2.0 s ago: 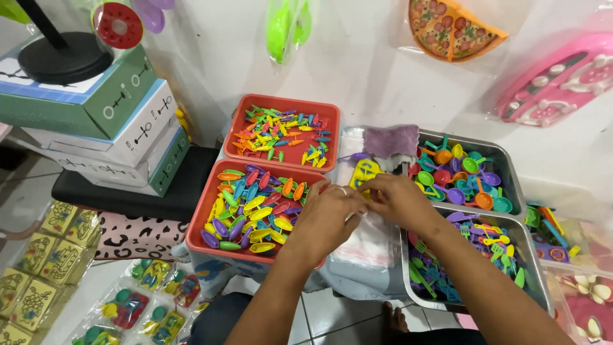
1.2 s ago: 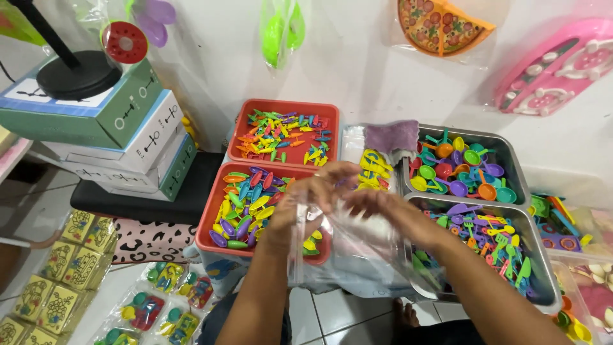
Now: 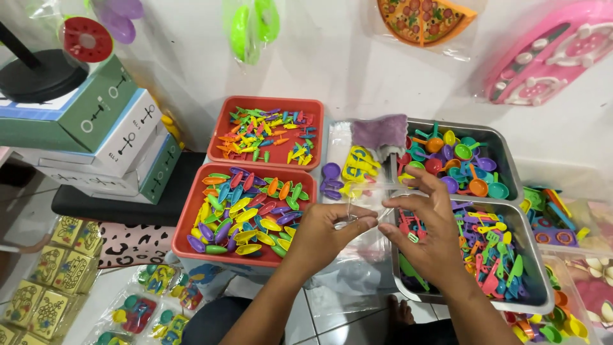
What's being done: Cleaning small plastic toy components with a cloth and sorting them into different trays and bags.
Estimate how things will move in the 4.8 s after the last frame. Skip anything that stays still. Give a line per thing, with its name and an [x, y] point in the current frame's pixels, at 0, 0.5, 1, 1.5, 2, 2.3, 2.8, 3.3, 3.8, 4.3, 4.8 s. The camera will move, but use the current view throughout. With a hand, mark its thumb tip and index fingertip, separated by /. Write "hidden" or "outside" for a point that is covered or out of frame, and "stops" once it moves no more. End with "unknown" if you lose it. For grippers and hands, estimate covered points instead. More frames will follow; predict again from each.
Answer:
clear plastic bag: [362, 230] [321, 207] [317, 212] [319, 212] [321, 212] [325, 213] [338, 222] [359, 234] [360, 242] stops
yellow toy stove with blue burners: [360, 163] [360, 163] [360, 163] [360, 163] [352, 167] [353, 164] [408, 140] [421, 189] [392, 189] [382, 194] [383, 199]
left hand: [372, 224]/[373, 216] [307, 182]/[314, 181] [308, 187]/[316, 182] [310, 187]/[319, 183] [311, 188]/[319, 183] [312, 188]/[320, 183] [332, 201]/[342, 189] [369, 227]/[372, 220] [375, 233]/[376, 223] stops
right hand: [379, 229]/[384, 204] [367, 189]/[370, 154] [358, 148]/[364, 146] [362, 151]/[366, 147] [361, 126]/[366, 136] [355, 149]/[364, 140] [435, 145]/[427, 130] [423, 212]/[436, 172] [403, 213]/[420, 166] [398, 216]/[405, 172] [399, 214]/[402, 185]

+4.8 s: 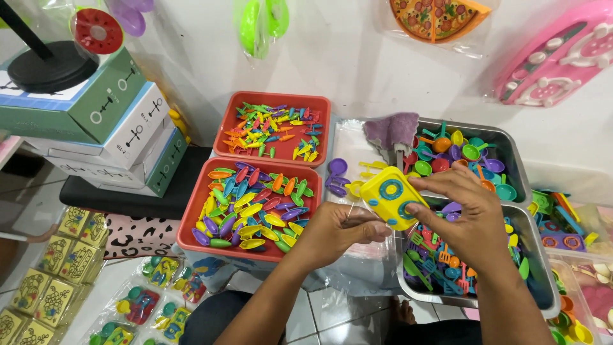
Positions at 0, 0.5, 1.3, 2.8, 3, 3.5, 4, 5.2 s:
clear plastic bag: [368, 243] [368, 245] [372, 249] [384, 236] [406, 226] [404, 221] [385, 232] [386, 231]
yellow toy stove with blue burners: [394, 198] [393, 206] [393, 216] [396, 212] [424, 199] [418, 194] [390, 217] [388, 221]
left hand: [380, 231]/[386, 226] [378, 230]/[385, 228] [381, 239]/[387, 235] [385, 253]/[385, 206] [373, 261]/[395, 224] [378, 271]/[385, 218] [382, 234]/[378, 227] [383, 242]/[384, 226]
right hand: [409, 213]/[413, 184] [408, 220]/[408, 190] [397, 239]/[394, 201] [421, 210]/[425, 201] [457, 199]/[468, 192] [448, 196]/[455, 167] [420, 206]/[420, 196] [416, 207]/[419, 196]

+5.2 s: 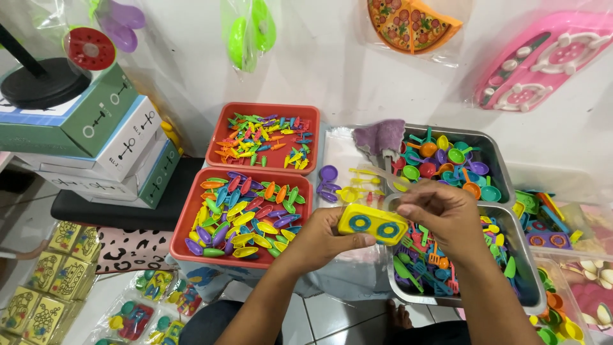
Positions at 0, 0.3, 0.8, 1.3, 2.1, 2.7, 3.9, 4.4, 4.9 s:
clear plastic bag: [372, 235] [370, 230] [373, 229] [369, 217] [378, 217] [371, 216] [343, 206] [324, 200] [324, 203]
yellow toy stove with blue burners: [373, 224] [373, 223] [373, 228] [371, 223] [381, 217] [360, 226] [338, 262] [319, 255] [320, 256]
left hand: [369, 245]/[370, 230] [368, 246]/[370, 227] [369, 243]/[372, 225] [366, 244]/[368, 217] [368, 243]/[371, 216] [364, 226]/[371, 217] [329, 187]/[335, 177] [318, 178]/[325, 168] [310, 178]/[319, 167]
right hand: [400, 211]/[402, 200] [389, 216]/[389, 207] [396, 214]/[394, 196] [397, 215]/[393, 205] [403, 208]/[405, 200] [391, 224]/[392, 202] [354, 263]/[348, 232] unknown

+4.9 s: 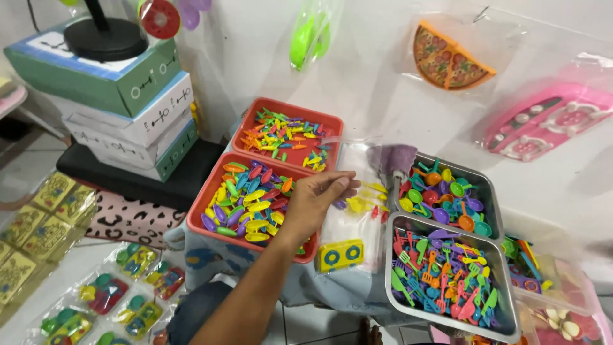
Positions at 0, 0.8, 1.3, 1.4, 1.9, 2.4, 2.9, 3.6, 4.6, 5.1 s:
clear plastic bag: [352, 206] [347, 210] [362, 209] [365, 207] [388, 249] [366, 244] [375, 244] stops
yellow toy stove with blue burners: [341, 255] [337, 258] [348, 260] [352, 259] [369, 289] [351, 281] [360, 280] stops
yellow toy utensil set (knife, spoon, spatula): [374, 192] [371, 191] [467, 174] [476, 188] [506, 247] [415, 200] [415, 195] [400, 207] [390, 227] [393, 229]
left hand: [344, 181]/[353, 172] [348, 190]/[361, 183] [362, 197]/[374, 189] [370, 205]/[382, 198] [392, 238]/[405, 232] [379, 221]/[386, 216] [386, 234]/[395, 224] [386, 232]/[388, 235] [386, 230]/[392, 228] [383, 229]/[383, 237]
right hand: outside/[496, 305] [377, 200]/[382, 196] [486, 197]/[499, 179] [500, 219]/[513, 200] [548, 260]/[550, 249] [444, 211]/[453, 198] [441, 205]/[451, 195] [423, 216]/[428, 202] [406, 223]/[406, 216] [391, 235]/[395, 211]

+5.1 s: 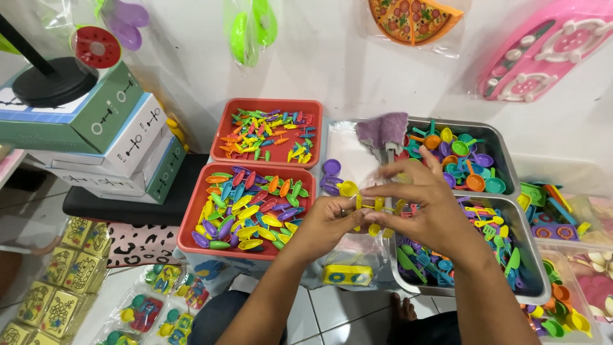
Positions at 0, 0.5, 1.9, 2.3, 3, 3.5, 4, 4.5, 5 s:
clear plastic bag: [360, 233] [369, 212] [391, 187] [385, 182] [384, 190] [385, 203] [387, 200] [399, 200] [397, 202]
yellow toy stove with blue burners: [348, 275] [355, 264] [369, 255] [369, 251] [368, 247] [368, 248] [368, 250] [382, 241] [379, 240]
yellow toy utensil set (knife, spoon, spatula): [375, 213] [376, 196] [380, 199] [380, 194] [377, 199] [375, 207] [377, 207] [387, 199] [389, 205]
left hand: [366, 215]/[369, 222] [368, 230]/[371, 209] [378, 238]/[387, 231] [374, 232]/[382, 225] [374, 231]/[381, 222] [372, 230]/[381, 221] [370, 227]/[379, 221] [379, 255]/[381, 242] [375, 254]/[381, 237]
right hand: [371, 221]/[371, 195] [394, 190]/[394, 180] [422, 174]/[416, 159] [414, 181]/[414, 171] [409, 190]/[407, 175] [393, 201]/[397, 191] [386, 214]/[381, 199] [395, 197]/[396, 191] [412, 183]/[404, 171]

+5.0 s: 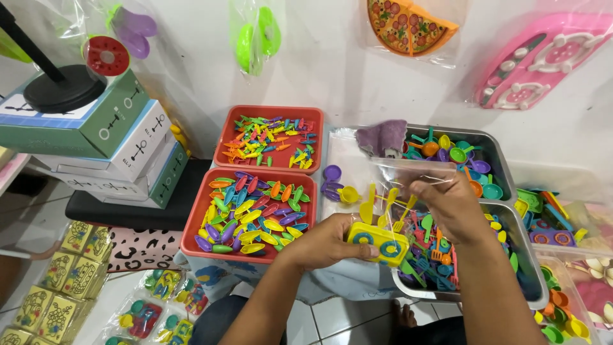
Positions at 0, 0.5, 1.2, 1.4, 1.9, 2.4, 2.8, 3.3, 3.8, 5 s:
clear plastic bag: [395, 206] [393, 213] [397, 206] [395, 206] [390, 204] [386, 202] [389, 205] [393, 195] [391, 195] [343, 217]
yellow toy stove with blue burners: [377, 243] [377, 241] [377, 242] [375, 242] [371, 235] [369, 234] [374, 233] [375, 225] [371, 219] [344, 261]
yellow toy utensil set (knife, spoon, spatula): [387, 209] [382, 210] [388, 211] [384, 211] [377, 205] [375, 204] [378, 205] [380, 201] [377, 200] [340, 244]
left hand: [374, 257]/[380, 241] [374, 253]/[380, 234] [374, 250]/[380, 237] [375, 250]/[381, 236] [368, 245]/[377, 225] [368, 245]/[377, 218] [370, 250]/[375, 217] [368, 245]/[372, 225] [367, 239]/[370, 220] [331, 187]/[336, 164]
right hand: [409, 187]/[402, 176] [389, 207]/[390, 198] [409, 195]/[407, 183] [403, 206]/[404, 200] [406, 199]/[403, 189] [409, 194]/[406, 187] [401, 197]/[402, 188] [406, 201]/[409, 192] [399, 201]/[401, 190] [353, 245]/[343, 224]

